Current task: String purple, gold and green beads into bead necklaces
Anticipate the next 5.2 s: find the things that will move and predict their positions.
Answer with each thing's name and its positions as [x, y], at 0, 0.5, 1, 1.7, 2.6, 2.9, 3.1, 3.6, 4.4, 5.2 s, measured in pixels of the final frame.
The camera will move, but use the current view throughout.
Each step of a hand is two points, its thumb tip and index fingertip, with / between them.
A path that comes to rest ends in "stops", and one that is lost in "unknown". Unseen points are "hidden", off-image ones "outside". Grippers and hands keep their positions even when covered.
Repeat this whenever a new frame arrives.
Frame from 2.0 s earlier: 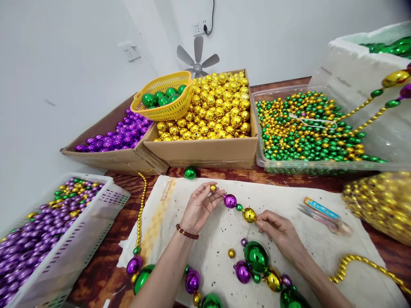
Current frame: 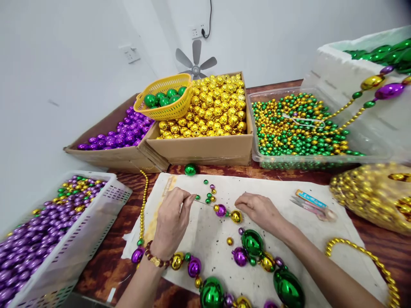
purple, gold and green bead necklace: [228, 269] [226, 277] [217, 280] [206, 277] [216, 267] [219, 260] [221, 261] [221, 262] [231, 254] [237, 251]
long beading needle: [214, 207] [200, 191] [176, 180] [180, 163] [220, 149] [291, 135] [307, 133] [305, 145] [299, 138] [360, 127]
small gold bead: [216, 208] [214, 218] [207, 218] [194, 212] [224, 203] [261, 195] [267, 198] [269, 210] [275, 202] [294, 193]
left hand: [193, 199]/[193, 204] [179, 196]/[184, 196] [212, 223]/[214, 211] [202, 213]/[204, 210] [230, 231]/[221, 209] [218, 219]/[217, 207] [218, 219]/[218, 206] [218, 217]/[220, 210] [241, 205]/[250, 187] [238, 195]/[242, 197]
right hand: [238, 206]/[234, 210] [210, 210]/[212, 216] [195, 202]/[196, 210] [190, 191]/[192, 196] [224, 178]/[222, 182] [279, 164]/[277, 165] [292, 166]/[289, 167] [294, 181]/[291, 181] [289, 176]/[284, 178] [331, 164]/[327, 165]

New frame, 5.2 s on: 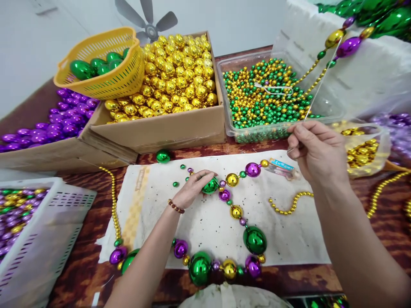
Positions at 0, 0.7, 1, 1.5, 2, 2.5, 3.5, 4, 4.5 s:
purple, gold and green bead necklace: [215, 229] [213, 234] [210, 239] [207, 241] [206, 240] [212, 232] [215, 230] stops
long beading needle: [322, 82] [304, 122] [299, 144] [313, 147] [321, 121] [251, 71] [238, 87] [254, 89] [279, 85]
small gold bead: [265, 163] [261, 190] [261, 202] [261, 206] [261, 189] [232, 155] [235, 158] [243, 160] [252, 159]
left hand: [213, 175]/[218, 176] [211, 211]/[214, 192] [211, 220]/[213, 203] [207, 221]/[205, 202] [207, 220]/[203, 203] [194, 195]/[207, 203] [195, 189]/[205, 190] [197, 180]/[206, 184] [197, 179]/[206, 187]
right hand: [296, 128]/[292, 130] [289, 166]/[289, 165] [287, 186]/[285, 183] [299, 190]/[297, 185] [296, 157]/[297, 155] [241, 104]/[245, 113] [234, 115]/[236, 124] [247, 122]/[251, 130] [268, 118]/[268, 124]

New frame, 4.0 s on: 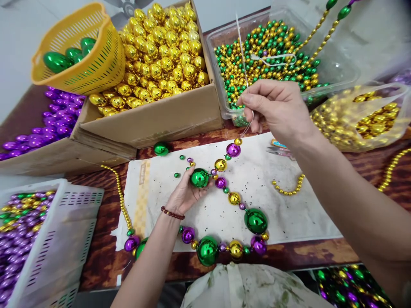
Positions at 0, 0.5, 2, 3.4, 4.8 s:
long beading needle: [242, 51] [276, 45] outside [272, 134] [247, 154]
small gold bead: [238, 142] [250, 140] [266, 126] [271, 176] [235, 177]
left hand: [196, 169]/[206, 172] [196, 168]/[206, 175] [225, 173]/[224, 175] [237, 174]/[229, 159] [207, 166]/[206, 159]
right hand: [239, 97]/[245, 106] [265, 90]/[265, 98] [293, 62]/[287, 71] [278, 159]/[275, 162] [258, 164]/[258, 170]

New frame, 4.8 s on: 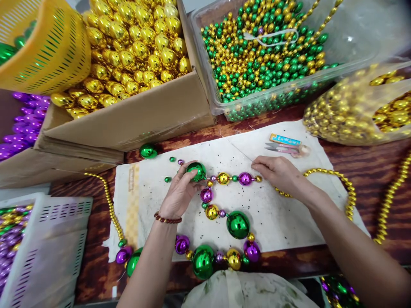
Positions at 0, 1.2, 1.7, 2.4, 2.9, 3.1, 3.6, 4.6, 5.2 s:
purple, gold and green bead necklace: [209, 224] [208, 228] [202, 228] [200, 230] [201, 231] [201, 232] [199, 233] [191, 242] [199, 265]
long beading needle: [243, 153] [234, 160] [208, 151] [208, 153] [208, 154] [209, 151] [208, 154] [213, 97] hidden
small gold bead: [259, 179] [259, 179] [259, 179] [259, 179] [259, 179] [259, 179] [259, 179] [221, 170] hidden
left hand: [198, 171]/[197, 163] [193, 210]/[196, 188] [178, 214]/[186, 201] [175, 215]/[179, 199] [177, 224]/[178, 204] [173, 220]/[173, 198] [173, 223]/[171, 200] [178, 204]/[171, 187] [230, 173]/[217, 150]
right hand: [256, 165]/[255, 171] [251, 167]/[254, 168] [231, 163]/[232, 167] [230, 166]/[232, 169] [230, 168]/[232, 170] [231, 168]/[233, 170] [230, 170]/[233, 172] [232, 138]/[234, 141] unknown

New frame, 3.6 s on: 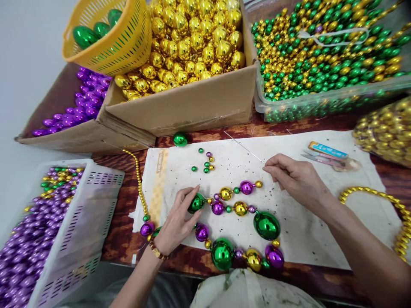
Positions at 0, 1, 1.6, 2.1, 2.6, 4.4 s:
purple, gold and green bead necklace: [226, 222] [227, 225] [255, 233] hidden [253, 269] [201, 227]
long beading needle: [245, 148] [283, 88] hidden hidden hidden [194, 164]
small gold bead: [259, 184] [270, 165] hidden [303, 122] hidden [198, 203]
left hand: [199, 208]/[201, 186] [206, 191]/[204, 173] [266, 171]/[255, 145] [265, 166]/[260, 146] [245, 146]/[255, 154] [166, 137]/[165, 141]
right hand: [267, 168]/[269, 171] [293, 133]/[294, 136] unknown

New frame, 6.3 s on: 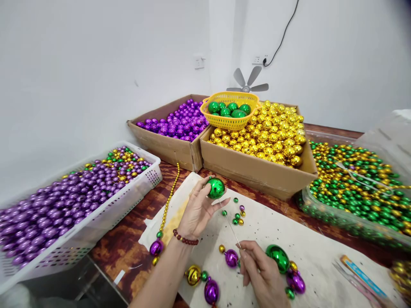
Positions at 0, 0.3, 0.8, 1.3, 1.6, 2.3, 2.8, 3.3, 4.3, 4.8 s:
purple, gold and green bead necklace: [225, 276] [225, 276] [225, 276] [225, 276] [225, 276] [225, 276] [225, 276] [225, 276] [241, 297] [245, 293]
long beading needle: [232, 228] [231, 222] [227, 223] [222, 225] [219, 225] [220, 229] [220, 229] [227, 223] [267, 180] [296, 169]
large green oval bead: [215, 188] [221, 197] [215, 200] [210, 201] [206, 200] [208, 203] [212, 203] [224, 213] [235, 220] [226, 238]
left hand: [211, 186]/[213, 179] [219, 197]/[217, 185] [213, 201]/[211, 189] [208, 199]/[206, 192] [206, 198]/[203, 192] [208, 197]/[206, 194] [211, 197]/[212, 193] [217, 202]/[223, 200] [244, 209]/[249, 214] [233, 227]/[237, 231]
right hand: [242, 251]/[236, 250] [240, 244]/[234, 244] [237, 242]/[230, 245] [233, 243]/[227, 246] [228, 242]/[224, 245] [228, 247]/[223, 249] [226, 244]/[222, 248] [229, 230]/[229, 233] [257, 190]/[254, 191] [285, 190]/[283, 192]

